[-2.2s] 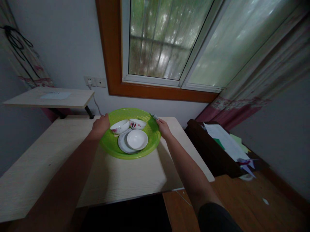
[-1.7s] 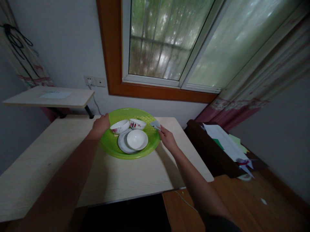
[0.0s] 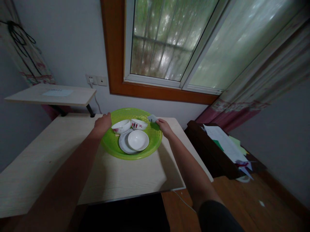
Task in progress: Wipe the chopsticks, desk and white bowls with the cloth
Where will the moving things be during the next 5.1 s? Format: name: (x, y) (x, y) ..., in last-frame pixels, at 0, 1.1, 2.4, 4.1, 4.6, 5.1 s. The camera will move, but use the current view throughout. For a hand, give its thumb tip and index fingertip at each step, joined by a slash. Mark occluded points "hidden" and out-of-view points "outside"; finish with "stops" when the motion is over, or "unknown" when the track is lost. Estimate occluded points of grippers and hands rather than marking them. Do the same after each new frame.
small grey cloth: (153, 120) (159, 118) (157, 123) (155, 119) (154, 119) (157, 124)
left hand: (109, 119)/(109, 117) (109, 119)/(109, 116) (109, 119)/(109, 116) (106, 128)/(104, 126) (114, 120)/(113, 115) (112, 121)/(112, 116)
right hand: (154, 120)/(152, 121) (163, 115)/(160, 117) (159, 124)/(156, 124) (156, 120)/(155, 120) (155, 117)/(155, 119) (159, 127)/(158, 128)

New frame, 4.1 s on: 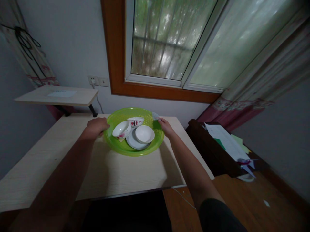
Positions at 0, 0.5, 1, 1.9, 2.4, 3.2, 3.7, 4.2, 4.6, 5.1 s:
small grey cloth: (156, 118) (155, 117) (158, 123) (157, 120) (165, 129) (155, 115) (159, 117) (165, 128) (159, 115) (160, 121)
left hand: (109, 127)/(107, 125) (116, 119)/(115, 115) (114, 120)/(113, 115) (113, 120)/(111, 117) stops
right hand: (157, 119)/(155, 119) (155, 116)/(155, 118) (160, 126)/(159, 127) (158, 121)/(159, 123) (167, 126)/(167, 129) (154, 119)/(154, 115) (157, 117)/(156, 120) (164, 127)/(163, 128) (159, 114)/(157, 116) (160, 121)/(158, 122)

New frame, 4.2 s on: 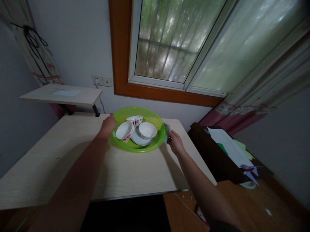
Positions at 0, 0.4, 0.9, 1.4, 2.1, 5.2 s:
small grey cloth: (167, 131) (161, 117) (162, 123) (163, 126) (165, 130) (167, 128)
right hand: (167, 129)/(165, 130) (162, 116)/(160, 118) (163, 123)/(160, 125) unknown

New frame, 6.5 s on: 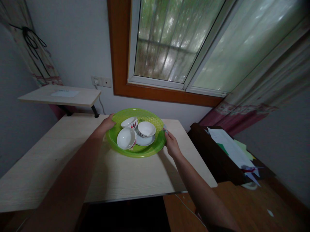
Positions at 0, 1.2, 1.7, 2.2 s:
small grey cloth: (164, 130) (159, 120) (163, 126) (160, 121)
left hand: (117, 124)/(117, 116) (117, 122)/(115, 119) (114, 126)/(111, 123) (117, 122)/(115, 119)
right hand: (164, 130)/(160, 127) (159, 119)/(157, 119) (163, 125)/(161, 124) (161, 120)/(159, 120)

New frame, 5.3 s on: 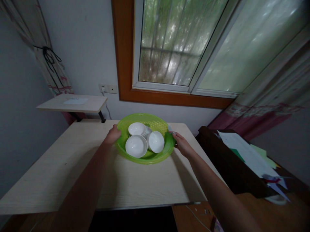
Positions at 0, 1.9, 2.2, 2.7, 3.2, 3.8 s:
right hand: (171, 133)/(168, 132) (167, 127)/(165, 127) (167, 128)/(165, 127) (170, 131)/(167, 131) (171, 132)/(168, 131) (167, 128)/(165, 128)

